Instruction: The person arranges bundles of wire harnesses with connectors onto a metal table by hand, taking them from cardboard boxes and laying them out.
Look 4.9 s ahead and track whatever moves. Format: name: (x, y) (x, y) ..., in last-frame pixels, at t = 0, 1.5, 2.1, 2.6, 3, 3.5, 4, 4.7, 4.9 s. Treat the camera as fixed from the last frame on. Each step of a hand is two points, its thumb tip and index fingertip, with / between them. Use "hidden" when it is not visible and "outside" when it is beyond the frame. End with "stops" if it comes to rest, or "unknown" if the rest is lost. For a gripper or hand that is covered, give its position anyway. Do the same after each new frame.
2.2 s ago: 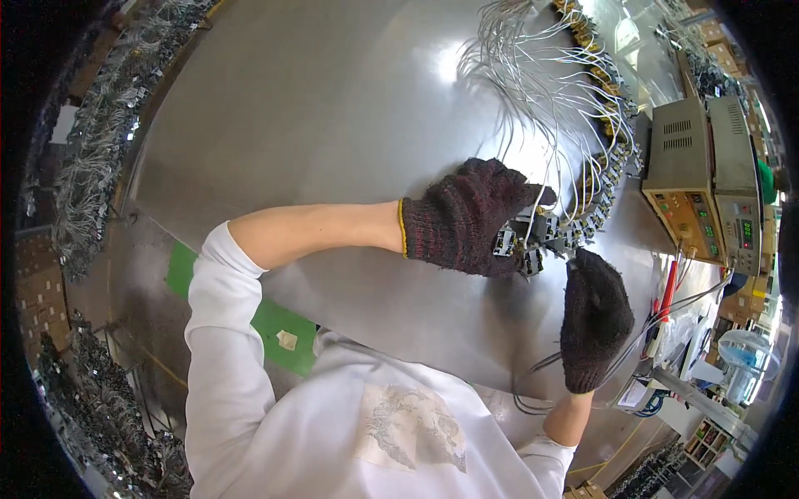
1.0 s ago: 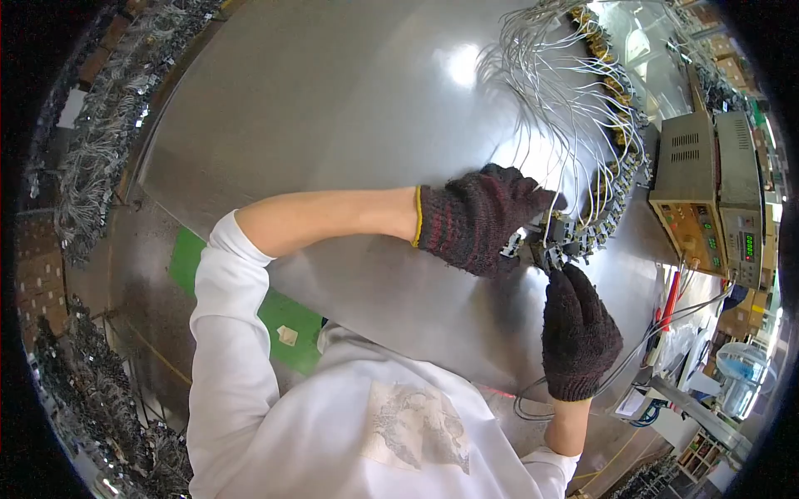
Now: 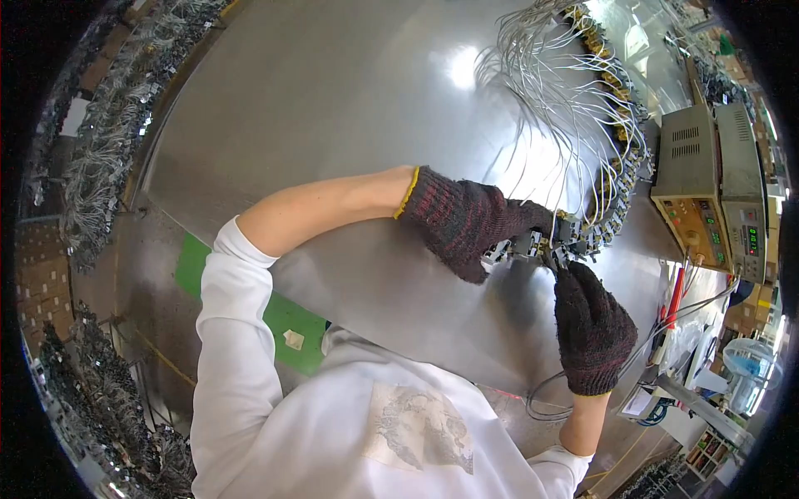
large bundle of white wires with connectors: (594, 140) (596, 140) (595, 137) (592, 158) (591, 160) (594, 128) (584, 116) (611, 148) (655, 182)
black test probe with cable: (559, 264) (552, 271) (535, 266) (520, 263) (619, 268) (624, 289) stops
left hand: (482, 271)/(536, 235) (529, 262)/(556, 218) (522, 261)/(551, 220) (510, 257)/(552, 221) (506, 276)/(546, 215) (435, 47)/(439, 58) (438, 63)/(440, 57) (438, 53)/(440, 58) (438, 53)/(439, 59)
right hand: (569, 299)/(567, 273) (550, 286)/(557, 266) (539, 286)/(542, 267) (520, 296)/(523, 268) (616, 283)/(621, 267) (623, 186)/(630, 165) (470, 44)/(509, 19) (542, 40)/(547, 37) (651, 82)/(642, 84)

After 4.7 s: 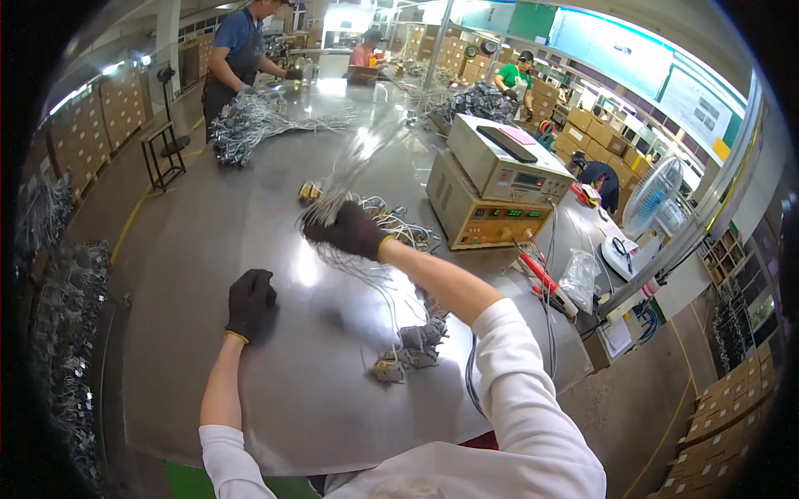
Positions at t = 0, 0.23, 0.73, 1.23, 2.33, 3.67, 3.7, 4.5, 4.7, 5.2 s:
large bundle of white wires with connectors: (381, 256) (406, 251) (387, 260) (352, 193) (283, 194) hidden hidden hidden hidden hidden
small bundle of white wires with connectors: hidden hidden hidden hidden hidden (160, 423) (160, 423) (160, 423) (160, 423) (185, 413)
left hand: (264, 278)/(268, 280) (264, 278)/(268, 280) (267, 277)/(271, 283) (273, 279)/(278, 281) (284, 285)/(283, 280) (189, 434)/(178, 426) (187, 430)/(175, 422) (166, 400)/(157, 392) (180, 394)/(174, 389) (219, 413)/(213, 406)
right hand: (304, 232)/(309, 223) (365, 201)/(368, 201) (419, 169)/(395, 159) (380, 108)/(374, 105) (289, 322)/(289, 320) (139, 421)/(133, 421) (137, 419)/(131, 419) (125, 393)/(126, 384) (120, 394)/(121, 383) (120, 399)/(115, 388)

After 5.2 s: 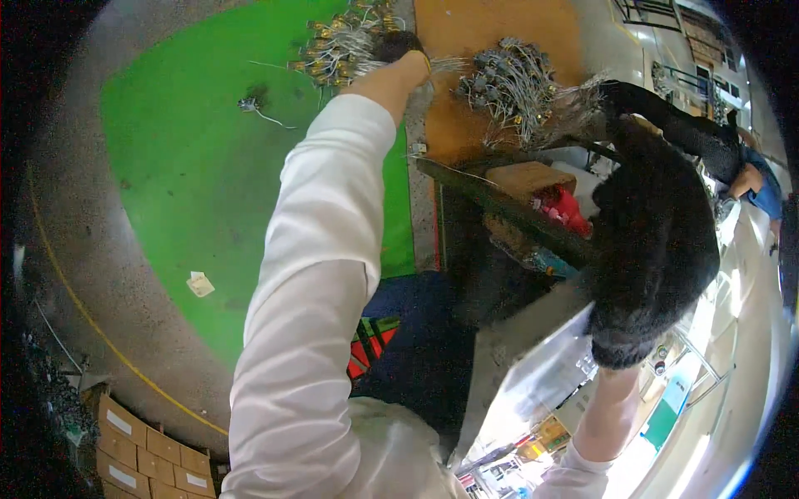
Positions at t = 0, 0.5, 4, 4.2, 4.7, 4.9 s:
small bundle of white wires with connectors: (406, 65) (401, 103) (289, 335) (288, 343) (192, 399) outside
left hand: (387, 80)/(394, 69) (370, 113)/(365, 105) (272, 392)/(277, 391) (257, 371)/(266, 367) (154, 417)/(161, 403) unknown
right hand: (624, 210)/(634, 156) (587, 150)/(597, 111) (577, 184)/(570, 157) (533, 257)/(529, 229) (463, 311)/(471, 288) (448, 366)/(474, 339)

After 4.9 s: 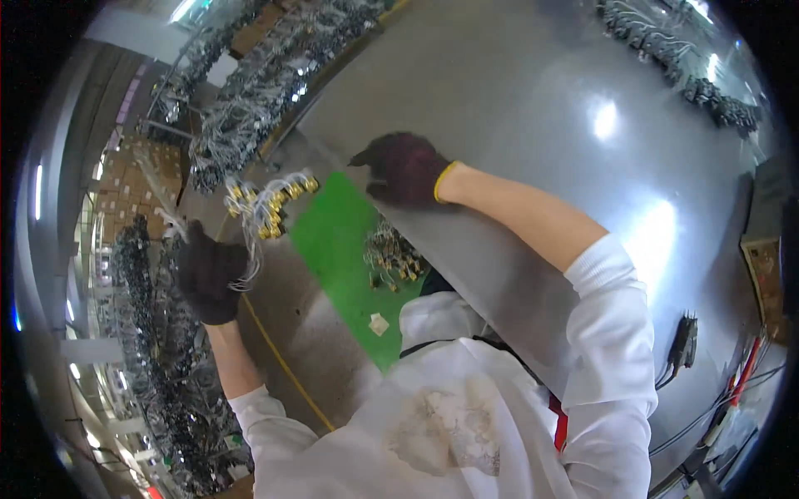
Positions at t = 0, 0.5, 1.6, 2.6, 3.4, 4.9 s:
small bundle of white wires with connectors: (247, 218) (398, 128) (577, 132) (611, 160) (593, 162) (583, 197)
left hand: (193, 243)/(201, 240) (348, 30)/(387, 32) (522, 127)/(531, 129) (563, 100)/(574, 100) (545, 86)/(552, 70) (596, 198)/(624, 203)
right hand: (366, 185)/(356, 163) (430, 164)/(418, 90) (539, 151)/(538, 152) (580, 191)/(577, 168) (649, 150)/(652, 146) (682, 279)/(695, 258)

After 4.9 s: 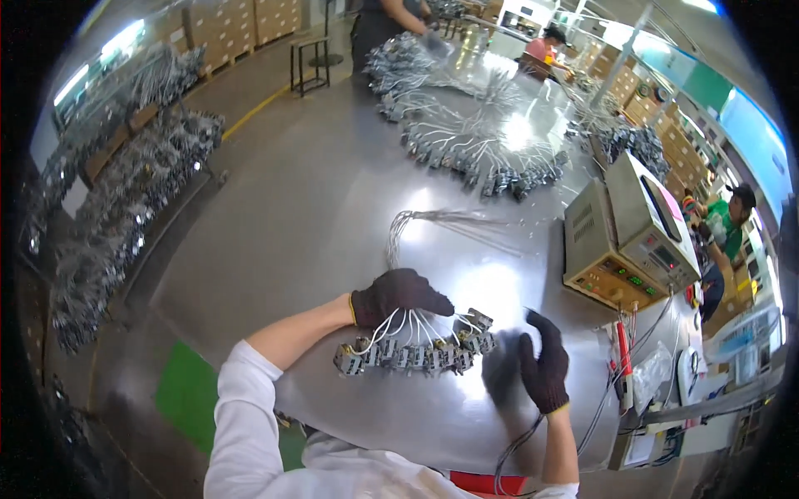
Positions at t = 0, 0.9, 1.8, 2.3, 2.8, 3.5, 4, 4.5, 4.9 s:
black test probe with cable: hidden (542, 385) (499, 331) (499, 331) (507, 355) (497, 353) (495, 362) stops
right hand: (526, 339)/(532, 316) (540, 389)/(554, 381) (511, 340)/(509, 326) (512, 345)/(506, 332) (511, 363)/(514, 346) (500, 361)/(501, 346) (502, 373)/(504, 358) stops

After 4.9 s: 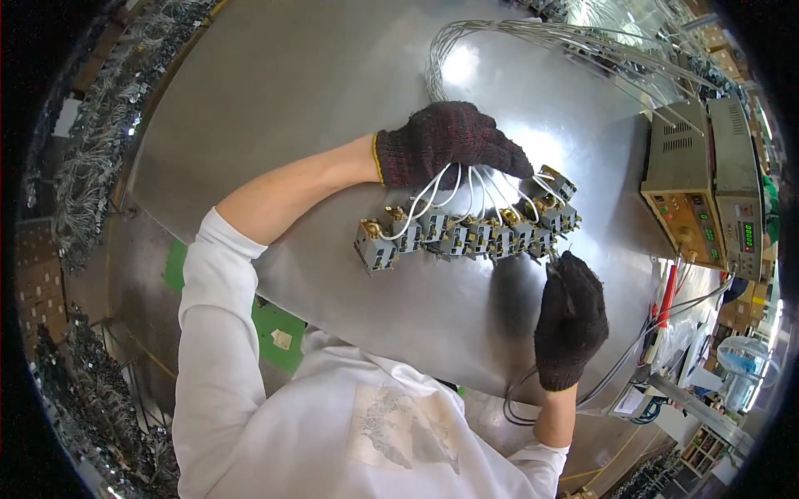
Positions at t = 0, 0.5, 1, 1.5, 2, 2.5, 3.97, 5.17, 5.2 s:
small bundle of white wires with connectors: (464, 190) (471, 186) (477, 187) (484, 185) (482, 185) (487, 187) (489, 186) (498, 172) (498, 172)
black test probe with cable: (554, 264) (554, 249) (552, 245) (563, 240) (542, 238) (532, 241) (514, 255) (504, 249) (504, 250)
left hand: (486, 162)/(527, 171) (489, 153)/(534, 162) (473, 157)/(533, 160) (473, 154)/(537, 153) (471, 161)/(539, 151) (473, 162)/(538, 148) (486, 156)/(531, 144) (449, 273)/(545, 210) (452, 271)/(546, 208)
right hand: (555, 278)/(560, 263) (550, 268)/(560, 248) (550, 260)/(558, 242) (556, 254)/(562, 236) (544, 257)/(546, 236) (536, 259)/(536, 240) (515, 269)/(520, 246) (513, 272)/(509, 252) (516, 269)/(513, 250)

